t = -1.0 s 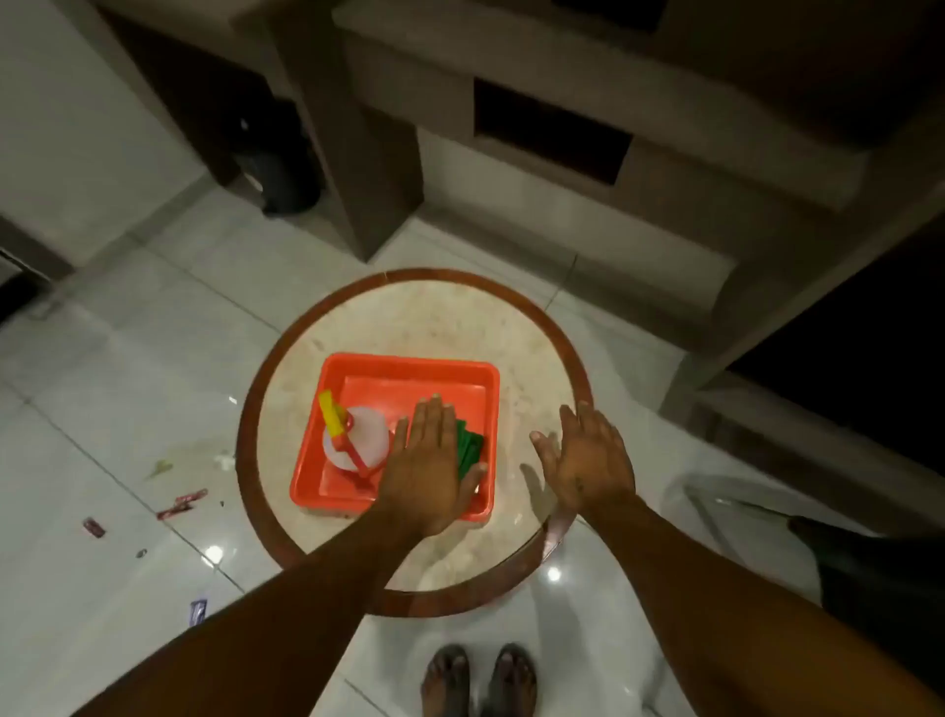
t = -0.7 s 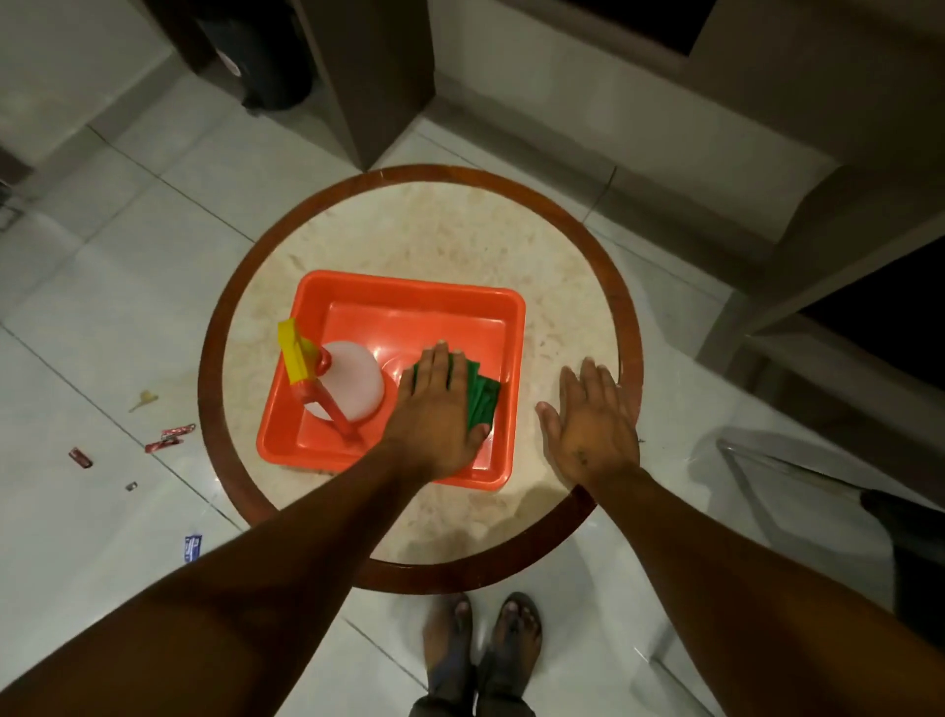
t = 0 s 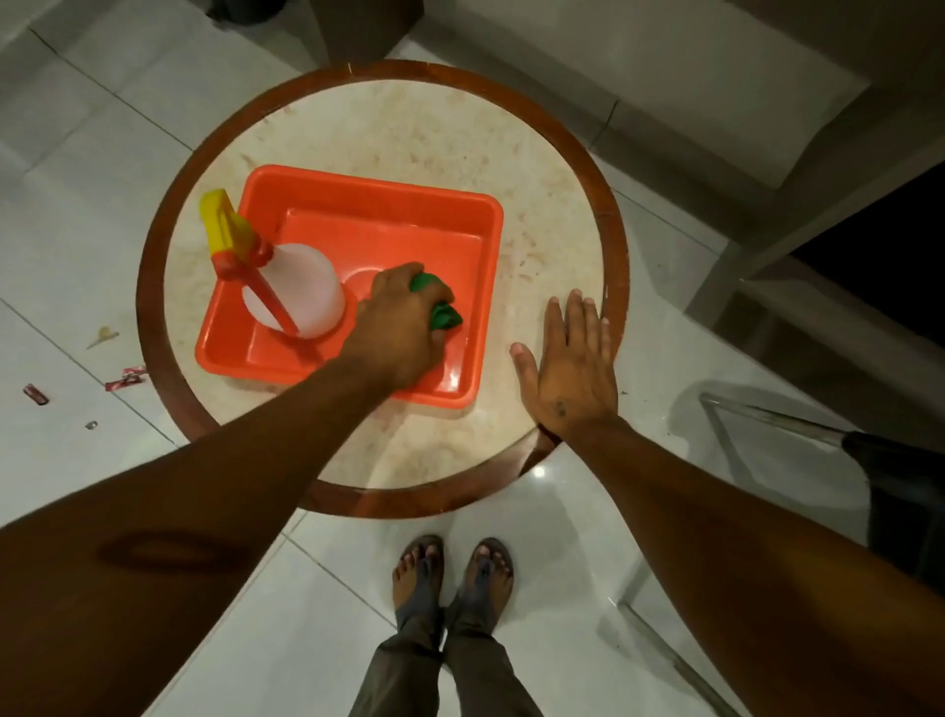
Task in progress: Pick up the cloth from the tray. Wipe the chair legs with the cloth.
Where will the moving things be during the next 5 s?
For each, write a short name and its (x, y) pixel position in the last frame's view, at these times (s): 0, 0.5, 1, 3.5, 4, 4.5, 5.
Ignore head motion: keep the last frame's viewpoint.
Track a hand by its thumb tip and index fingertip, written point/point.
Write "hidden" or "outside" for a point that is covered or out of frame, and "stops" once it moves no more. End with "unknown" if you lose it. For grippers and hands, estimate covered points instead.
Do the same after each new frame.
green cloth: (436, 302) (580, 649) outside (707, 709) (692, 704) (689, 688) outside
left hand: (439, 333)/(444, 297) (587, 666)/(582, 597) outside (723, 669)/(732, 685) (674, 676)/(681, 666) (676, 647)/(669, 642) outside/(738, 711)
right hand: (518, 344)/(558, 303) (693, 605)/(727, 537) outside/(836, 699) outside/(847, 671) outside/(848, 671) outside/(849, 669) outside/(842, 664)

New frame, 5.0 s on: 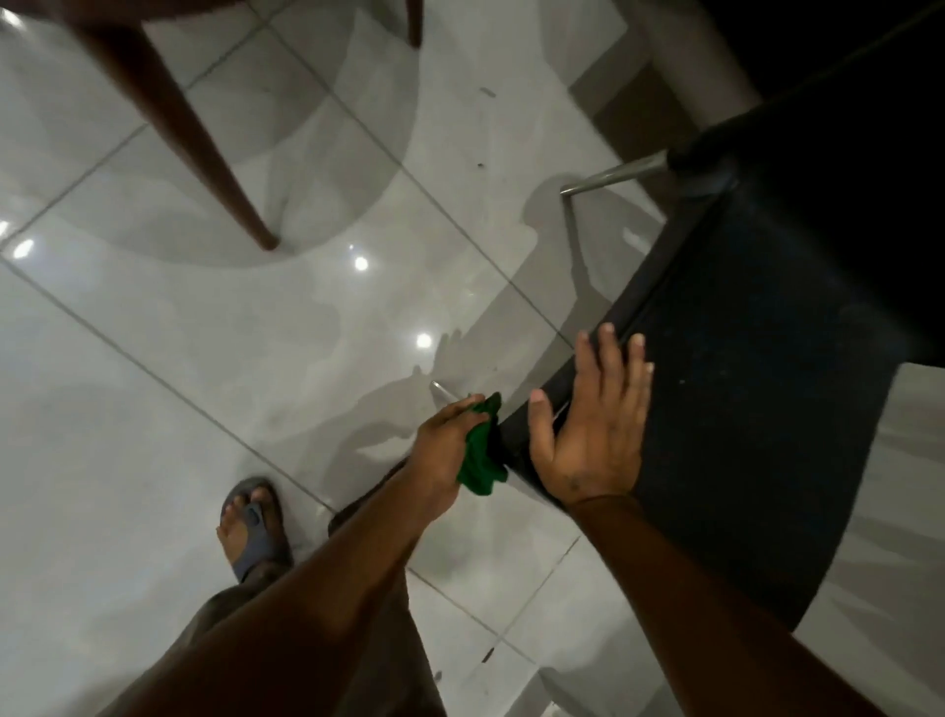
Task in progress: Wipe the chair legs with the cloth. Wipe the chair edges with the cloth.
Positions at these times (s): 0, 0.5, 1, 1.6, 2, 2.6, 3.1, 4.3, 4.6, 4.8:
green cloth: (481, 448) (478, 329) (587, 201) (624, 175) (629, 177) (618, 178) (624, 185) (642, 181) (647, 180) (581, 151)
left hand: (486, 421)/(490, 413) (481, 285)/(484, 279) (600, 162)/(596, 157) (641, 138)/(637, 164) (632, 135)/(649, 156) (645, 139)/(642, 171) (655, 143)/(646, 170) unknown
right hand: (541, 386)/(588, 335) (652, 251)/(703, 186) (665, 240)/(710, 180) (666, 237)/(709, 176) (668, 230)/(706, 183) (669, 229)/(705, 183) (666, 229)/(702, 184) (672, 231)/(704, 187) (667, 235)/(705, 184) (668, 232)/(699, 192)

